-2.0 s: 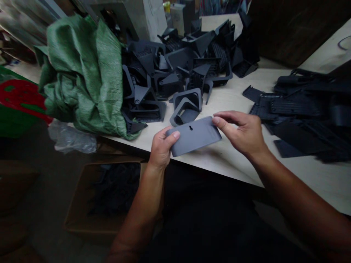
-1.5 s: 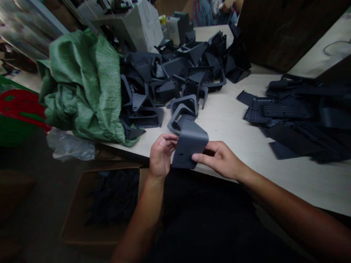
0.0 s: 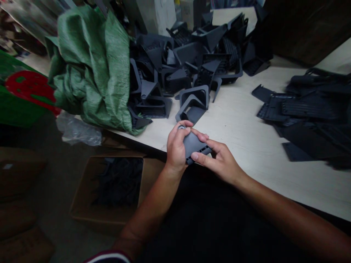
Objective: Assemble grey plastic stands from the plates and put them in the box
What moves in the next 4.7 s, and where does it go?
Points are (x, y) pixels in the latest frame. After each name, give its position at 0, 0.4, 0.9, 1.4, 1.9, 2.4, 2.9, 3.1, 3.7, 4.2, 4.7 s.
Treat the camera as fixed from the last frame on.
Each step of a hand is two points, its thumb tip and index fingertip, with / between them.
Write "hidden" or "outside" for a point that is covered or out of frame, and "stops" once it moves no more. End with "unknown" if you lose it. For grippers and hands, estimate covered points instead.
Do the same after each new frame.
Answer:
grey plastic stand with keyhole plate: (195, 147) (199, 145) (201, 145) (203, 145) (199, 146) (203, 149) (198, 145) (199, 145) (194, 147) (197, 157) (203, 156)
left hand: (190, 128)/(190, 126) (195, 127)/(195, 124) (200, 126)/(198, 124) (203, 126)/(202, 122) (198, 123)/(199, 120) (203, 118)/(205, 118) (197, 112)/(199, 115) (196, 113)/(198, 116) (190, 115)/(193, 117) (188, 124)/(191, 124) (190, 123)/(193, 125)
right hand: (192, 156)/(191, 149) (197, 151)/(196, 148) (197, 152)/(199, 149) (201, 154)/(199, 148) (198, 154)/(197, 150) (199, 156)/(199, 146) (196, 153)/(197, 144) (196, 154)/(198, 145) (201, 155)/(198, 145) (206, 158)/(202, 154) (199, 173)/(200, 153)

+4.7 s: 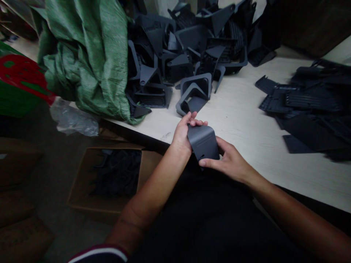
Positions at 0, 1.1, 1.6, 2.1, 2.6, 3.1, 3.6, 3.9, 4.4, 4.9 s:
grey plastic stand with keyhole plate: (203, 144) (204, 165) (223, 189) (219, 173) (213, 190) (206, 206) (198, 249) (193, 248) (116, 198) hidden
left hand: (191, 111)/(195, 113) (198, 126)/(201, 126) (212, 169)/(208, 174) (205, 181)/(205, 176) (213, 172)/(215, 168) (201, 186)/(203, 183) (183, 224)/(191, 217) (180, 223)/(185, 219) (98, 201)/(106, 197) (150, 196)/(152, 193)
right hand: (200, 161)/(200, 141) (217, 172)/(208, 164) (220, 170)/(216, 170) (236, 176)/(226, 172) (219, 208)/(210, 195) (209, 230)/(204, 212) outside/(196, 246) outside/(190, 248) (216, 186)/(220, 167) unknown

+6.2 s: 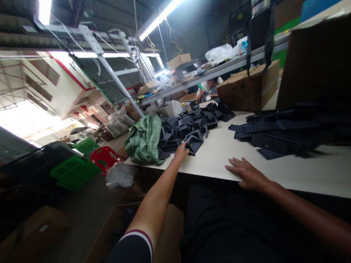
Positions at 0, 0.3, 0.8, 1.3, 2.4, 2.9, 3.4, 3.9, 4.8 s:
grey ribbed U-shaped bracket: (191, 145) (187, 144) (184, 145) (183, 146) (214, 161) (204, 168) (198, 174) (196, 176) (199, 169)
grey keyhole cover plate: (267, 141) (267, 141) (267, 141) (267, 141) (267, 141) (267, 141) (269, 138) (244, 131) (218, 149)
left hand: (190, 148)/(187, 144) (182, 147)/(181, 145) (178, 147)/(175, 145) (180, 147)/(176, 146) (190, 156)/(190, 152) (192, 150)/(203, 152) (189, 154)/(204, 159) (186, 153)/(205, 156) (182, 153)/(195, 152)
right hand: (243, 182)/(225, 167) (245, 182)/(226, 167) (247, 184)/(224, 165) (248, 184)/(224, 165) (212, 158)/(211, 158) (211, 169)/(210, 161) (264, 142)/(264, 141) (246, 132)/(248, 132) (216, 156)/(216, 148)

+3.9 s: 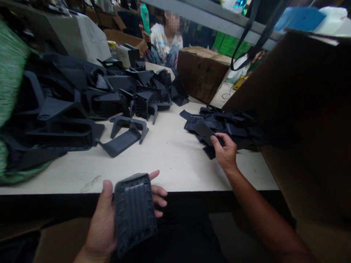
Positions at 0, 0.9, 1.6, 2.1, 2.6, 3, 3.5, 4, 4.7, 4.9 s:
grey ribbed U-shaped bracket: (135, 213) (133, 193) (128, 189) (120, 190) (126, 189) (126, 194) (124, 192) (127, 199) (118, 168) (130, 175)
grey keyhole cover plate: (205, 132) (172, 154) (138, 183) (133, 188) (138, 202) (135, 204) (138, 200) (133, 200) (122, 163) (134, 170)
left hand: (113, 178)/(157, 174) (101, 174)/(136, 166) (110, 170)/(138, 163) (109, 171)/(138, 161) (116, 168)/(132, 164) (119, 170)/(124, 176) (107, 159)/(115, 166) (106, 168)/(122, 181) (100, 169)/(104, 179) (104, 170)/(116, 176)
right hand: (211, 137)/(211, 136) (172, 169)/(172, 153) (135, 210)/(135, 178) (137, 200)/(141, 171) (132, 201)/(134, 193) (127, 214)/(132, 197) (150, 188)/(149, 195) (144, 179)/(162, 195) (141, 165)/(143, 172) (132, 175)/(131, 176)

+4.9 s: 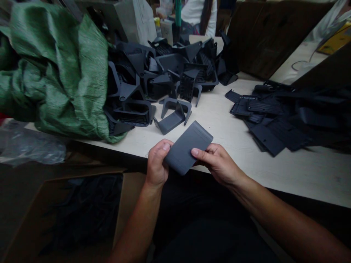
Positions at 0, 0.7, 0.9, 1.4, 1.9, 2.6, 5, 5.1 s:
grey ribbed U-shaped bracket: (186, 150) (180, 148) (175, 147) (167, 140) (174, 150) (161, 142) hidden hidden
grey keyhole cover plate: (190, 147) (187, 156) (181, 154) (173, 146) (177, 148) (163, 139) hidden hidden
left hand: (167, 142)/(174, 149) (179, 139)/(183, 139) (170, 135)/(175, 135) (160, 132)/(165, 131) (156, 134)/(165, 138) (145, 138)/(145, 152) (124, 206)/(131, 203) (125, 205)/(131, 202)
right hand: (191, 151)/(186, 151) (184, 156)/(182, 159) (181, 154)/(179, 153) (164, 152)/(167, 135) (177, 136)/(182, 149) (191, 127)/(192, 133) (175, 149)/(176, 154) (174, 145)/(177, 149)

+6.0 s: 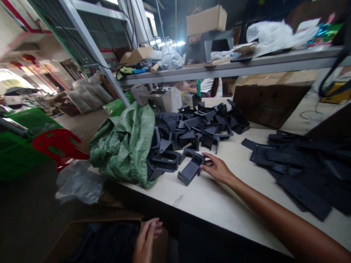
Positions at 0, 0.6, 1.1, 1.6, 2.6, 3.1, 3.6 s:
grey ribbed U-shaped bracket: (208, 141) (207, 144) (215, 143) (219, 199) (202, 211) (207, 214) (200, 213)
grey keyhole cover plate: (302, 196) (302, 196) (302, 196) (302, 196) (284, 180) (290, 184) (243, 180)
right hand: (203, 164)/(203, 153) (207, 143)/(209, 140) (218, 139)/(220, 146) (217, 186)/(222, 197) (275, 183)/(278, 176) (287, 175)/(281, 170) (242, 199)/(242, 185)

